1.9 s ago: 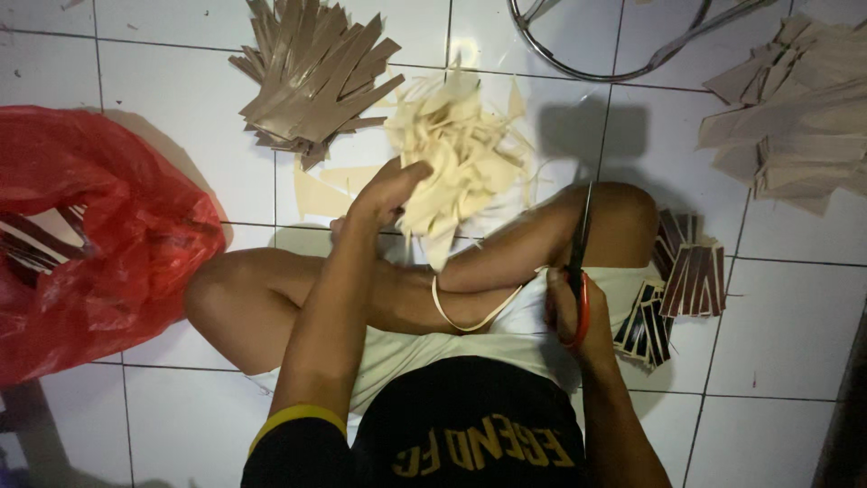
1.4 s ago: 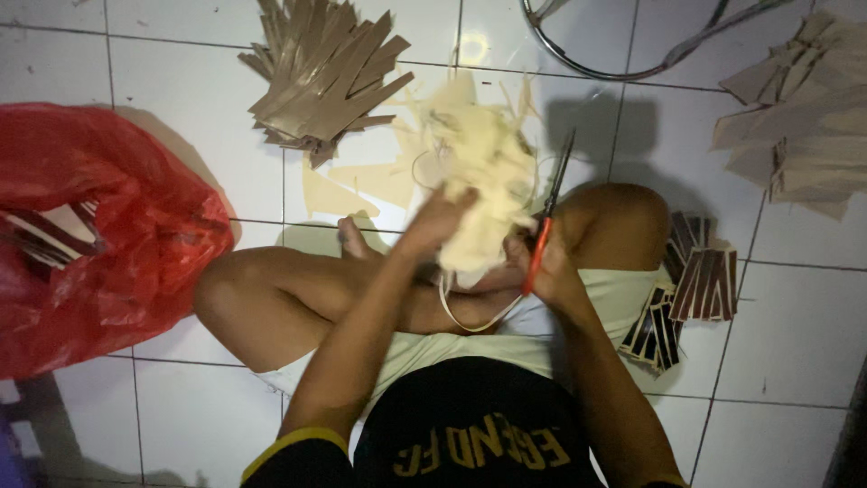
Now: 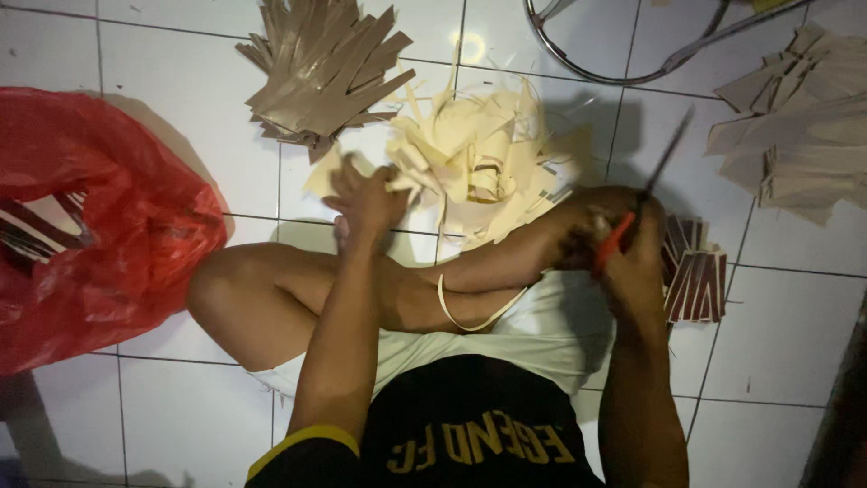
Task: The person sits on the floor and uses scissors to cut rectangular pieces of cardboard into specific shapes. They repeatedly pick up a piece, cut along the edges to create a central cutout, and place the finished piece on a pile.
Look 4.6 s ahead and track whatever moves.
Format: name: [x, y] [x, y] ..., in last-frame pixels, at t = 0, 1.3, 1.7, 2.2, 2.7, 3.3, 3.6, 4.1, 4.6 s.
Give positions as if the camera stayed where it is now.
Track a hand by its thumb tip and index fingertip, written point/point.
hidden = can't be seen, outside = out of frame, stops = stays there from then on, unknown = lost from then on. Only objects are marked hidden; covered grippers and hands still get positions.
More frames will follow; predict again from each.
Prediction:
red-handled scissors: [634, 217] [557, 137] [594, 171] [600, 207] [571, 180] [520, 144] stops
bunch of cream scraps: [481, 160] [514, 147] [500, 159] stops
pile of trimmed brown pieces: [322, 75] [322, 75] [322, 75] [310, 62] [247, 69] [252, 78] stops
small stack of striped cardboard pieces: hidden outside outside outside outside outside outside outside [217, 75]
left hand: [417, 190]/[398, 172] [521, 172]/[520, 102] [502, 123]/[456, 81] [363, 135]/[356, 64] [323, 120]/[260, 57] outside outside outside [234, 91]/[200, 31]
right hand: [596, 213]/[628, 197] [522, 136]/[557, 113] [568, 188]/[591, 173] [572, 219]/[587, 205] [553, 193]/[564, 179] [535, 130]/[525, 157] [518, 115]/[537, 129] [503, 145]/[533, 148] [515, 147]/[537, 144]

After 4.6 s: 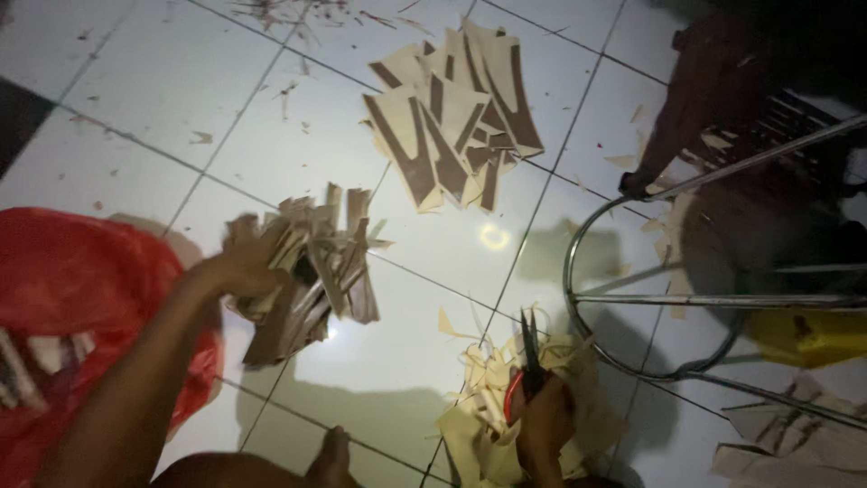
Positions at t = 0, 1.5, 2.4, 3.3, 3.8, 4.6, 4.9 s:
red-handled scissors: [531, 373] [530, 380] [531, 379] [573, 390] [556, 285] [599, 441] [621, 468]
small stack of striped cardboard pieces: [282, 255] [258, 266] [258, 266] [258, 266] [258, 266] [261, 252] [257, 254]
pile of cream sheets with brown V shapes: [454, 115] [467, 105] [474, 103] [448, 344] [445, 369] [446, 383] [446, 383]
left hand: [288, 259]/[284, 204] [504, 188]/[534, 123] [498, 158]/[494, 125] [485, 440]/[510, 404] [425, 381]/[388, 336] [308, 270]/[245, 222] [303, 268]/[251, 234]
right hand: [524, 379]/[545, 381] [508, 387]/[548, 380] [508, 376]/[547, 371] [555, 390]/[589, 379] [534, 278]/[553, 281] [570, 445]/[584, 427] [584, 470]/[598, 454]

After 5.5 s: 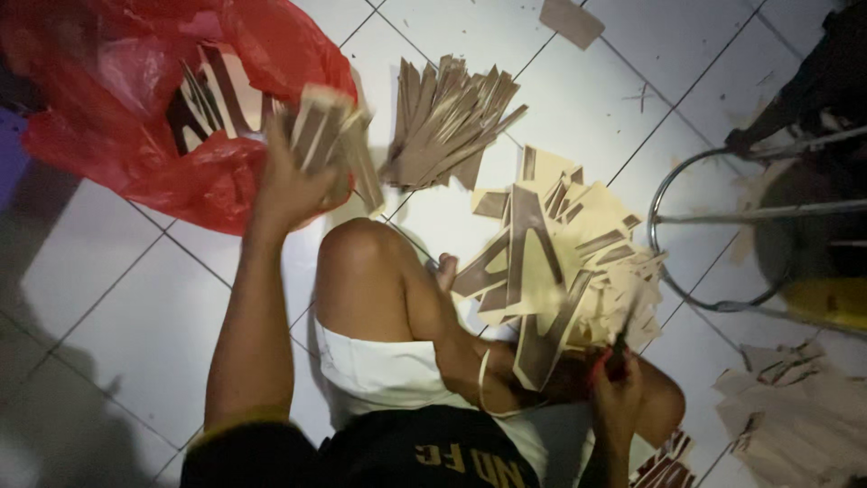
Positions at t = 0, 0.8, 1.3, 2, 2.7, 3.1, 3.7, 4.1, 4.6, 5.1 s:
red-handled scissors: [616, 355] [562, 284] [674, 388] [536, 391] [540, 407] [539, 390] [544, 385] [559, 381] [567, 375] [575, 371]
small stack of striped cardboard pieces: [328, 136] [303, 296] stops
brown V-shaped cardboard piece: hidden [535, 254] [514, 313] [540, 212] [538, 241] [541, 264] [540, 284] [539, 309] [532, 329] [529, 344]
left hand: [342, 158]/[294, 97] [463, 233]/[480, 203] [495, 332]/[493, 317] [568, 289]/[573, 265] [565, 296]/[563, 280] [571, 315]/[555, 300] [573, 317]/[557, 310] [568, 342]/[562, 320] [568, 350]/[558, 328] [564, 367]/[566, 350]
right hand: [598, 349]/[604, 341] [553, 282]/[567, 274] [641, 385]/[644, 387] [521, 408]/[509, 410] [527, 423]/[514, 444] [526, 403]/[512, 418] [529, 403]/[514, 421] [543, 398]/[518, 393] [549, 391]/[531, 397] [558, 384]/[544, 398]

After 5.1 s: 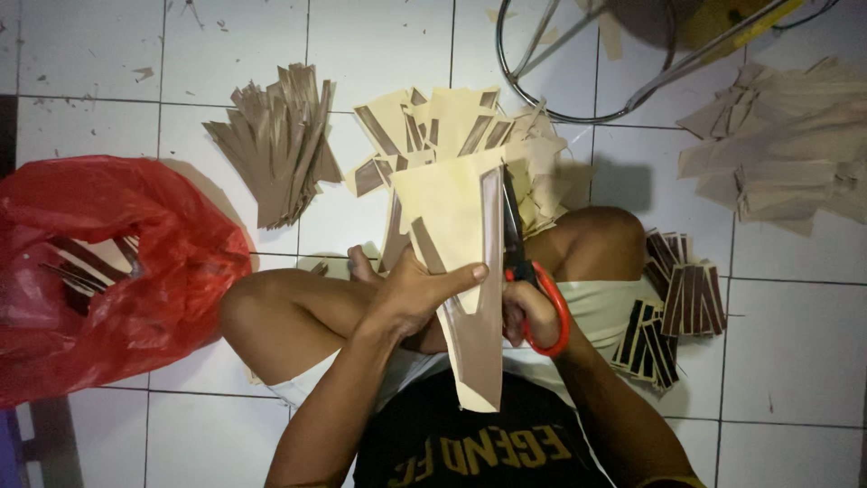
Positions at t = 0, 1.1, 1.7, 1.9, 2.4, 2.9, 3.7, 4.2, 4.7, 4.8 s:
red-handled scissors: [518, 263] [515, 290] [513, 291] [507, 300] [507, 299] [501, 297] [505, 319] [505, 306] stops
brown V-shaped cardboard piece: [461, 271] [385, 182] [416, 154] [430, 140] [447, 140] [455, 171] [456, 210] [462, 218] [480, 212] [481, 211]
left hand: [481, 272]/[483, 255] [468, 214]/[468, 205] [456, 214]/[439, 185] [459, 221]/[455, 192] [463, 239]/[462, 202] [459, 235]/[461, 201] [439, 218]/[443, 195] [432, 210]/[433, 199] [447, 227]/[445, 215] [449, 232]/[440, 211]
right hand: [509, 285]/[508, 304] [497, 307]/[493, 310] [500, 312]/[502, 327] [500, 327]/[500, 336] [500, 325]/[509, 346] [492, 318]/[496, 338] [490, 321]/[483, 322] [494, 328]/[508, 353] [491, 328]/[499, 348] [491, 327]/[498, 347]

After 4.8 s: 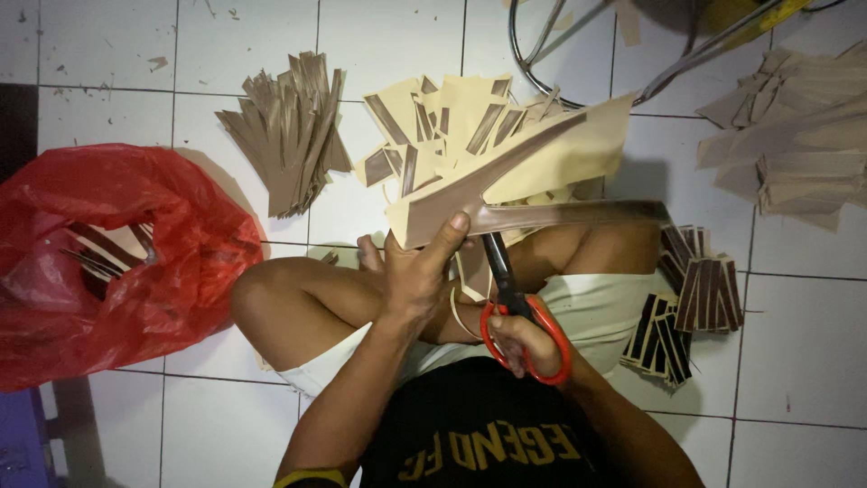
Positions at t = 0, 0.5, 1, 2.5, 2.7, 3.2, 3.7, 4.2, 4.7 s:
red-handled scissors: [509, 297] [531, 308] [530, 305] [535, 304] [534, 305] [525, 292] [519, 288] [547, 285] [569, 300]
brown V-shaped cardboard piece: [490, 201] [481, 228] [490, 223] [507, 243] [504, 244] [508, 275] [515, 306] [460, 330] [448, 320]
left hand: [457, 221]/[449, 201] [450, 236]/[453, 211] [457, 230]/[459, 207] [481, 241]/[471, 195] [474, 233]/[457, 184] [477, 233]/[462, 185] [486, 220]/[482, 217] [503, 249]/[514, 237] [510, 262]/[519, 257]
right hand: [499, 318]/[506, 338] [525, 331]/[544, 349] [523, 330]/[543, 349] [523, 320]/[509, 340] [513, 306]/[512, 334] [510, 305]/[497, 323] [518, 310]/[499, 320] [540, 314]/[536, 307] [562, 323]/[559, 312]

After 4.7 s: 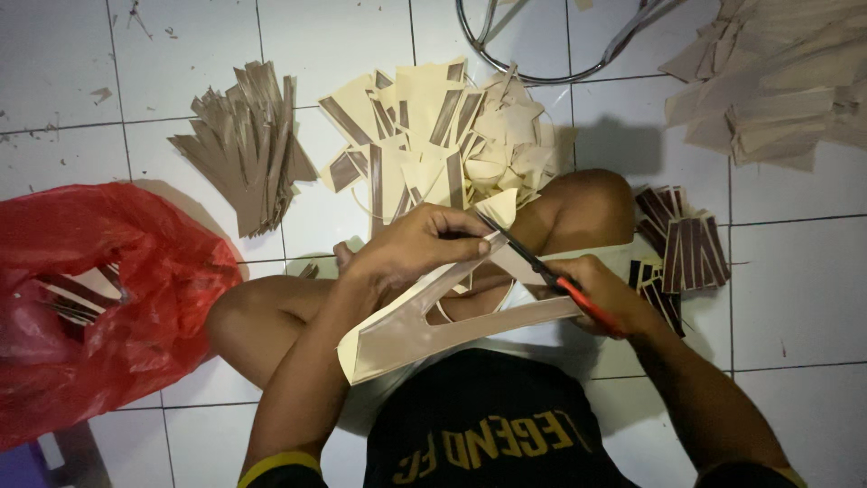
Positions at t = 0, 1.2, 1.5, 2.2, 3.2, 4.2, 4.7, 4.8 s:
red-handled scissors: [553, 279] [489, 286] [489, 278] [494, 268] [498, 284] [508, 273] [517, 271] [518, 275]
brown V-shaped cardboard piece: [431, 319] [367, 139] [387, 139] [407, 158] [423, 238] [434, 258] [448, 276] [449, 276]
left hand: [485, 252]/[494, 245] [435, 218]/[430, 194] [442, 222]/[432, 192] [459, 248]/[429, 185] [439, 219]/[430, 193] [449, 215]/[452, 202] [473, 241]/[475, 235] [470, 242]/[474, 236]
right hand: [548, 304]/[544, 292] [477, 300]/[487, 324] [481, 296]/[491, 321] [489, 289]/[494, 309] [494, 309]/[491, 323] [506, 298]/[507, 309] [506, 292]/[517, 297] [512, 292]/[520, 299]

